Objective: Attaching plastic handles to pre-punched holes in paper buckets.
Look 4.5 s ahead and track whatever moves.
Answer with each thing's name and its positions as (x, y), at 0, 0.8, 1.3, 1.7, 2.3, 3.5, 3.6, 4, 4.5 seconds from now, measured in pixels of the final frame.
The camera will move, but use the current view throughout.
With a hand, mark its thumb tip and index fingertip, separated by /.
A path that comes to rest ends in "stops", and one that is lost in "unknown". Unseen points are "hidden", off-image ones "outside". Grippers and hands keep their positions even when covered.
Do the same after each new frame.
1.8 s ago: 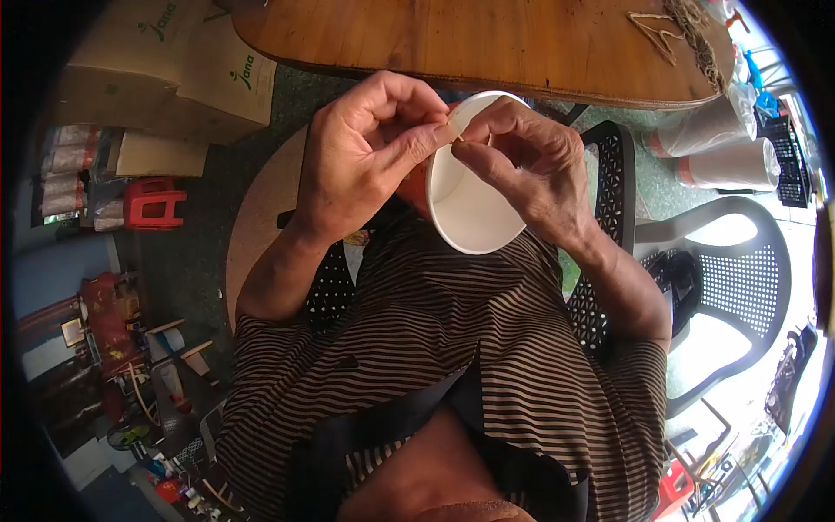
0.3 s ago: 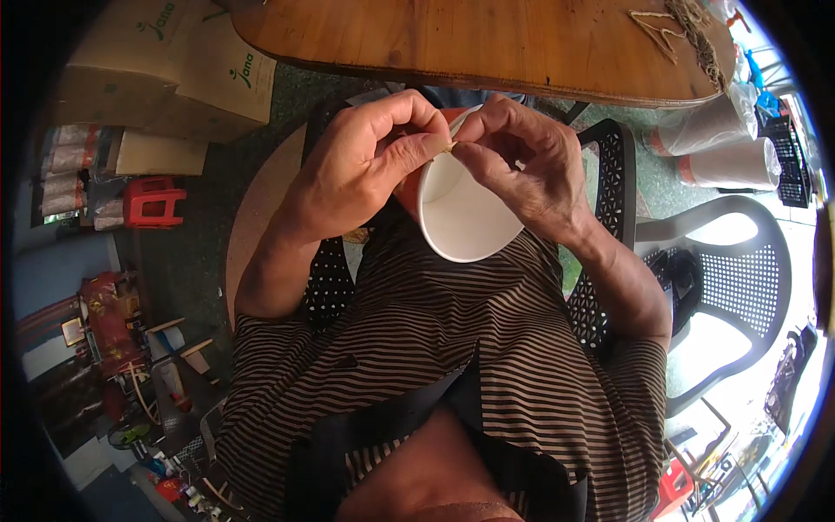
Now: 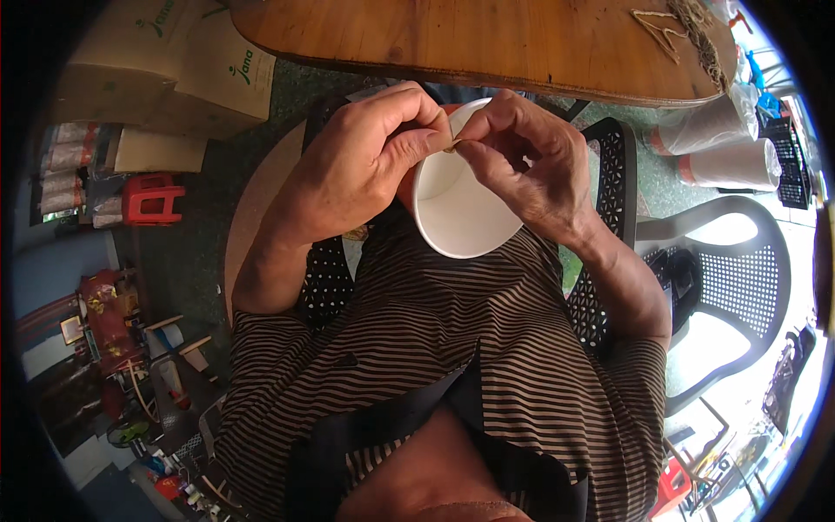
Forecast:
orange paper bucket: (459, 187) (466, 177) (468, 176) (464, 175) (466, 174) (481, 162) (483, 158) (471, 161) (476, 176)
twine handle: (453, 144) (460, 141) (462, 131) (446, 139) (447, 136) (462, 113) (463, 116) (473, 127) (483, 138)
left hand: (444, 132)/(437, 132) (449, 120)/(443, 127) (448, 119)/(446, 118) (434, 116)/(439, 108) (426, 122)/(431, 100) (415, 113)/(432, 95) (439, 141)/(447, 111) (436, 130)/(435, 113) (420, 114)/(424, 104)
right hand: (467, 149)/(467, 138) (475, 143)/(460, 154) (470, 133)/(451, 152) (466, 143)/(450, 161) (473, 141)/(459, 160) (505, 109)/(485, 133) (502, 110)/(483, 134) (522, 128)/(505, 147) (559, 146)/(535, 149)

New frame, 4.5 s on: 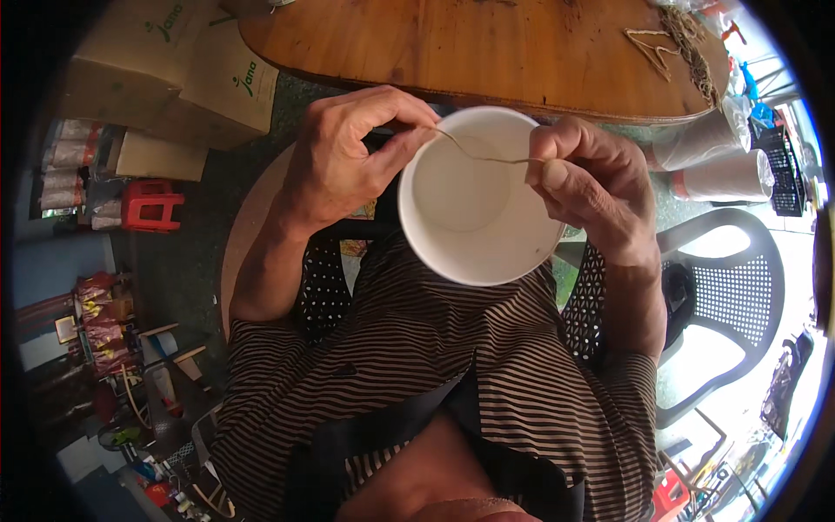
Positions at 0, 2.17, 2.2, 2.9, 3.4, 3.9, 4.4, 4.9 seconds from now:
orange paper bucket: (479, 193) (414, 196) (413, 194) (382, 159) (402, 166) outside outside outside
twine handle: (485, 158) hidden hidden (453, 174) hidden hidden hidden outside
left hand: (427, 134)/(431, 125) (381, 144)/(385, 123) (379, 142)/(386, 121) (335, 115)/(345, 101) (314, 131)/(324, 107) outside (378, 8)/outside outside
right hand: (555, 167)/(534, 169) (474, 153)/(486, 174) (474, 152)/(485, 174) (473, 136)/(465, 137) (482, 137)/(481, 107) outside outside outside

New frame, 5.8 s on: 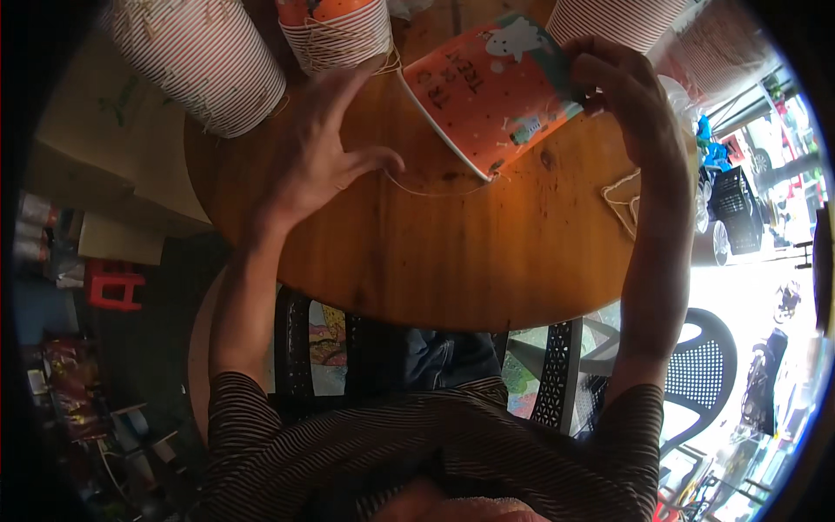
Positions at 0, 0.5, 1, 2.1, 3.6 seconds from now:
orange paper bucket: (491, 94) (469, 69) (433, 50) (480, 3) outside
twine handle: (437, 193) (447, 159) (458, 118) hidden hidden
left hand: (400, 143)/(383, 59) (397, 72)/(412, 16) (350, 81)/(350, 24) (333, 76)/(300, 26) (295, 13)/(277, 0)
right hand: (580, 64)/(559, 62) (560, 123)/(566, 121) (473, 188)/(481, 184) (587, 23)/outside outside

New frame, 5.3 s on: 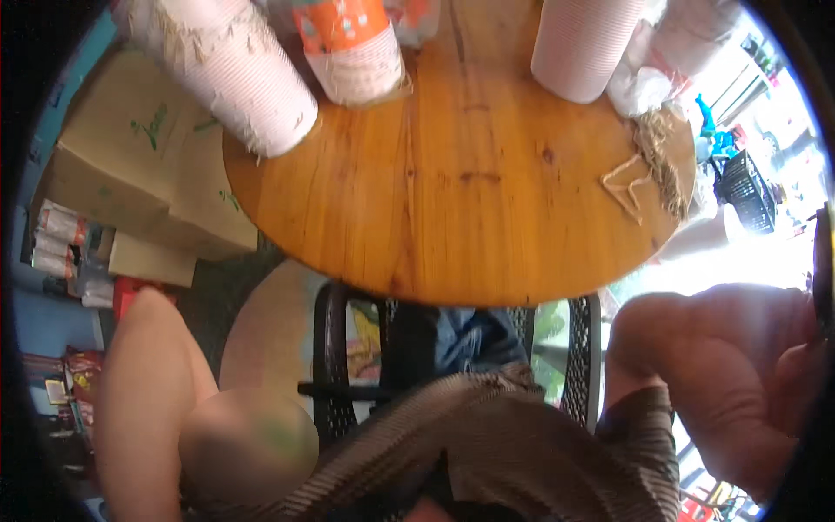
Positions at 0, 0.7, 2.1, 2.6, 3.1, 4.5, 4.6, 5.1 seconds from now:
orange paper bucket: outside outside outside outside outside (457, 166) stops
left hand: (82, 217)/(94, 106) (169, 32)/outside outside outside (601, 26)/outside (406, 142)/(396, 132) (389, 147)/(372, 131) (364, 152)/(340, 134)

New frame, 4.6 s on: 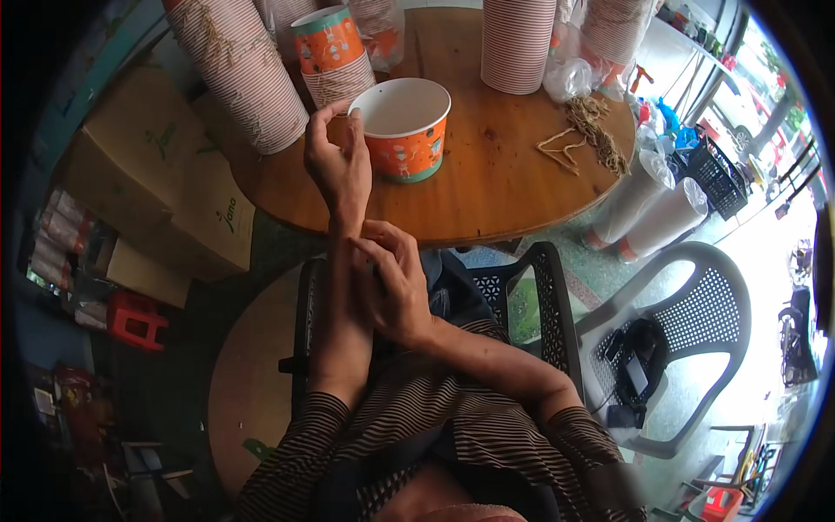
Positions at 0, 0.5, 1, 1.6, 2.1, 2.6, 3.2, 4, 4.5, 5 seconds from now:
twine handle: hidden hidden hidden hidden (548, 149) (538, 144) (510, 173) (447, 208) (438, 218) (429, 228)
left hand: (357, 110)/(346, 103) (341, 117)/(325, 108) (333, 111)/(317, 103) (505, 157)/(501, 146) (539, 159)/(536, 167) (531, 137)/(539, 147) (478, 196)/(474, 209) (422, 209)/(421, 220) (414, 201)/(411, 208) (423, 205)/(413, 211)
right hand: (367, 267)/(361, 239) (359, 293)/(353, 264) (365, 319)/(354, 299) (553, 149)/(553, 142) (553, 136)/(558, 135) (555, 144)/(548, 133) (562, 139)/(561, 133) (427, 231)/(422, 234) (442, 230)/(438, 232) (439, 212)/(436, 219)

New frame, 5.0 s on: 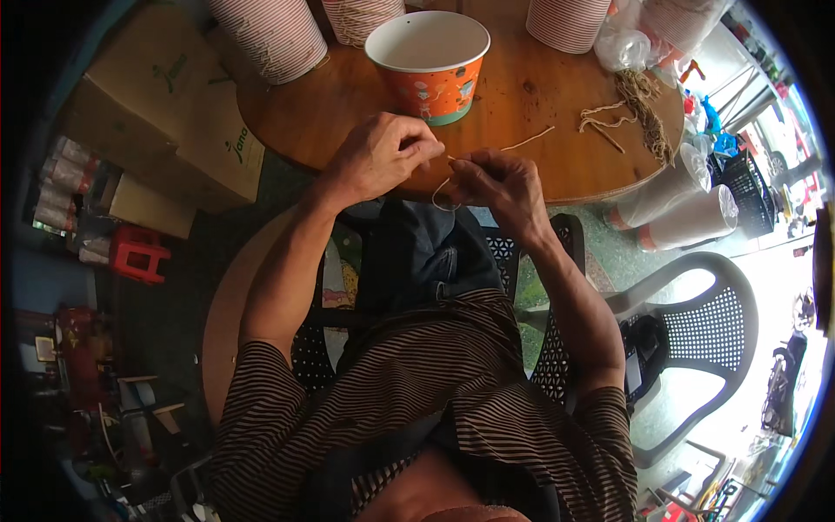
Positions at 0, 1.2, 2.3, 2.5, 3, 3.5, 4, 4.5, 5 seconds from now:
orange paper bucket: (429, 67) (438, 98) (434, 98) (432, 98) (429, 102) (422, 101) (428, 101) (421, 94) (413, 89)
twine handle: (446, 180) (463, 188) (462, 186) (460, 187) (459, 187) (444, 89) (463, 106) (480, 116) (512, 134)
left hand: (442, 153)/(431, 158) (455, 132)/(457, 103) (458, 131)/(459, 104) (454, 110)/(458, 99) (458, 109)/(458, 107) (409, 52)/(409, 62) (446, 77)/(438, 58) (479, 101)/(491, 97) (501, 107)/(501, 100)
right hand: (461, 164)/(457, 171) (480, 139)/(470, 147) (476, 133)/(467, 140) (469, 131)/(465, 139) (469, 128)/(467, 137) (467, 131)/(472, 115) (453, 110)/(441, 115) (467, 122)/(465, 107) (538, 150)/(543, 123)

